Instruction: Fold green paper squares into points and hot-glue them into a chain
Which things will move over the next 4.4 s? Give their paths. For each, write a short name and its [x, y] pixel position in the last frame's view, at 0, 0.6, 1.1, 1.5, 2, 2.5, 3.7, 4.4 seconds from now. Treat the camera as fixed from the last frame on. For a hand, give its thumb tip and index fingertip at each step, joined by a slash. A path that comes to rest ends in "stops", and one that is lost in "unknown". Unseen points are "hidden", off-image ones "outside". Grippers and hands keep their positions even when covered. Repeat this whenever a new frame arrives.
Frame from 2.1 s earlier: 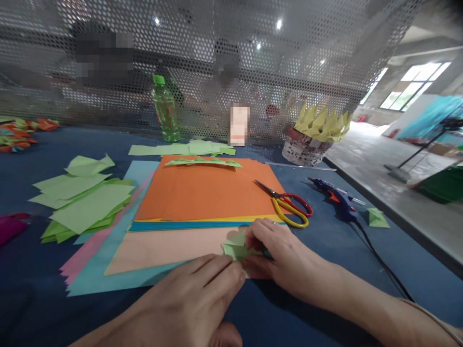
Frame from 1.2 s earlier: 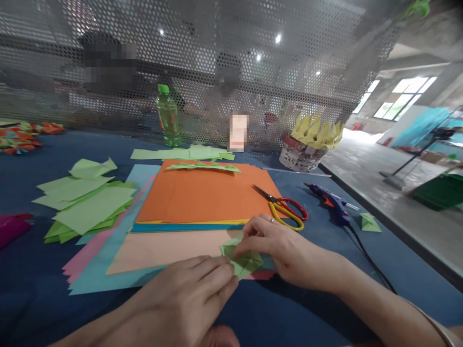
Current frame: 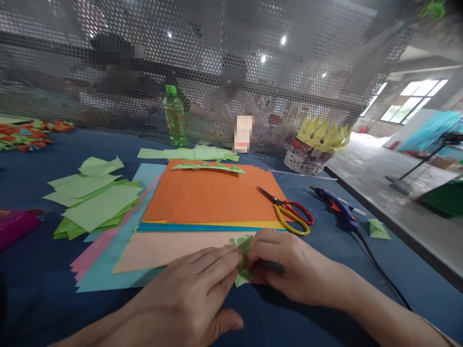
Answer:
left hand: [244, 312]/[247, 272] [245, 315]/[244, 287] [249, 330]/[243, 291] [250, 325]/[245, 289] [244, 312]/[245, 269] [242, 307]/[241, 271] [245, 316]/[243, 277] [247, 315]/[240, 275]
right hand: [255, 272]/[252, 278] [258, 272]/[255, 279] [262, 268]/[258, 282] [257, 273]/[250, 282] [258, 266]/[251, 273] [260, 268]/[253, 280] [251, 279]/[258, 290] [263, 270]/[256, 284]

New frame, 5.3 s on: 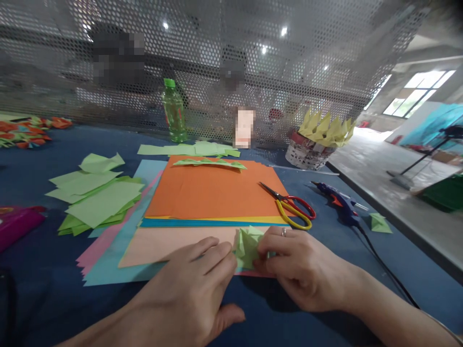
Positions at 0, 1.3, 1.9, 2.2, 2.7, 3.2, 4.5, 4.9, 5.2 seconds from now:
left hand: [253, 303]/[240, 269] [249, 303]/[250, 266] [248, 312]/[251, 270] [256, 324]/[255, 271] [254, 320]/[252, 272] [254, 322]/[250, 274] [259, 338]/[259, 272] [257, 329]/[256, 275] [255, 316]/[257, 274]
right hand: [277, 269]/[267, 284] [264, 253]/[255, 260] [267, 256]/[262, 266] [265, 261]/[263, 268] [266, 261]/[265, 270] [266, 264]/[267, 277] [260, 241]/[260, 216] [256, 245]/[257, 211] [261, 242]/[257, 212]

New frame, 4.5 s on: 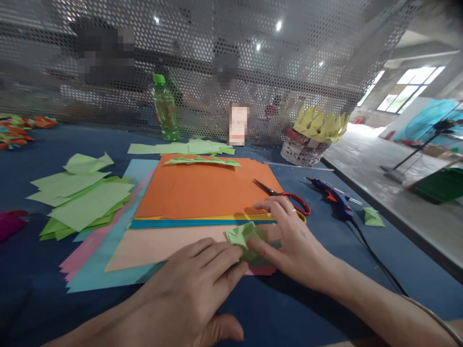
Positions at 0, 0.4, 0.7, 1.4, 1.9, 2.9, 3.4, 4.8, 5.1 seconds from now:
folded green paper point: [244, 240] [244, 240] [244, 241] [243, 247] [228, 239] [233, 253] [232, 242] stops
left hand: [251, 338]/[252, 271] [249, 329]/[249, 273] [247, 316]/[250, 273] [223, 259]/[241, 239] [226, 245]/[234, 237] [212, 257]/[229, 260] [223, 241]/[216, 256] [220, 239]/[210, 253] [218, 241]/[214, 241]
right hand: [253, 239]/[253, 214] [250, 243]/[251, 209] [255, 240]/[251, 209] [263, 242]/[254, 230] [245, 241]/[238, 226] [241, 262]/[246, 267] [244, 245]/[251, 254] [254, 246]/[255, 252] [254, 247]/[257, 246]

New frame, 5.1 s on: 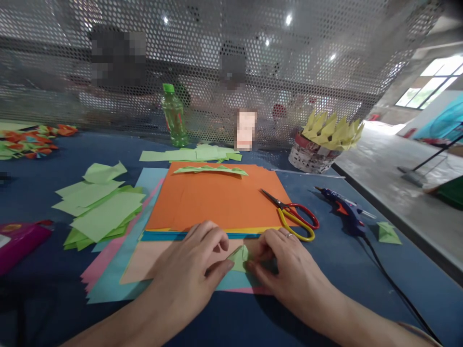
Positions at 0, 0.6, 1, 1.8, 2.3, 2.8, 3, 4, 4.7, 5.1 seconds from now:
left hand: [225, 256]/[221, 255] [218, 258]/[227, 271] [217, 264]/[227, 271] [233, 253]/[240, 259] [229, 257]/[231, 271] [229, 266]/[242, 269] [232, 266]/[242, 271] [226, 266]/[236, 276] [224, 276]/[238, 277] [220, 292]/[246, 279]
right hand: [260, 262]/[264, 262] [257, 264]/[262, 259] [256, 257]/[250, 255] [260, 261]/[253, 264] [262, 264]/[253, 275] [263, 265]/[249, 277] [262, 263]/[248, 273] [264, 263]/[250, 278] [263, 268]/[252, 280] [260, 272]/[250, 280]

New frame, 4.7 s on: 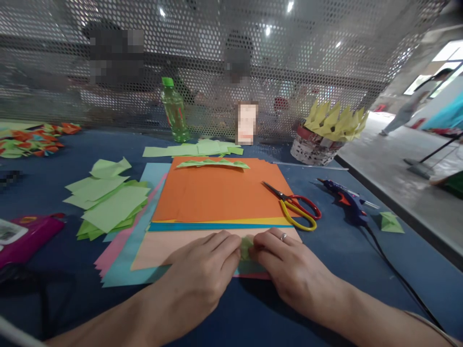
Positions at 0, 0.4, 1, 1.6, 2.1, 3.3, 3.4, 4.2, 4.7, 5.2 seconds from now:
folded green paper point: [247, 249] [247, 245] [245, 246] [247, 249] [238, 258] [263, 221] [259, 227] [247, 243] [256, 246] [251, 240]
chain of green paper points: [213, 164] [213, 164] [213, 164] [213, 164] [213, 164] [210, 160] [218, 174] [180, 206] [220, 190] [224, 189]
left hand: [228, 263]/[242, 264] [225, 277]/[249, 266] [227, 271]/[247, 268] [228, 274]/[248, 267] [210, 235]/[231, 236] [241, 160]/[240, 154] [239, 161]/[240, 158] [200, 167]/[207, 168] [205, 167]/[212, 167] [203, 171]/[206, 167]
right hand: [265, 255]/[255, 267] [263, 259]/[253, 267] [263, 263]/[250, 263] [269, 253]/[259, 263] [254, 254]/[252, 247] [265, 223]/[258, 212] [262, 230]/[255, 219] [253, 243]/[248, 234] [255, 240]/[253, 216] [257, 230]/[260, 239]

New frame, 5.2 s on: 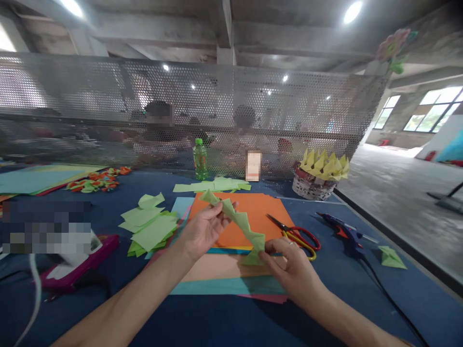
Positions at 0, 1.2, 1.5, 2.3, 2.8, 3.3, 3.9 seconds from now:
chain of green paper points: [237, 218] [241, 207] [241, 207] [242, 206] [243, 207] [251, 214] [251, 213]
left hand: [222, 204]/[225, 202] [221, 204]/[221, 202] [222, 207]/[222, 203] [222, 206]/[221, 201] [226, 207]/[222, 203] [231, 219]/[228, 220] [232, 216]/[230, 218]
right hand: [262, 252]/[265, 262] [276, 233]/[274, 237] [276, 232]/[273, 234] [276, 231]/[275, 236] [278, 229]/[278, 236] [281, 225]/[283, 235] [281, 225]/[284, 236]

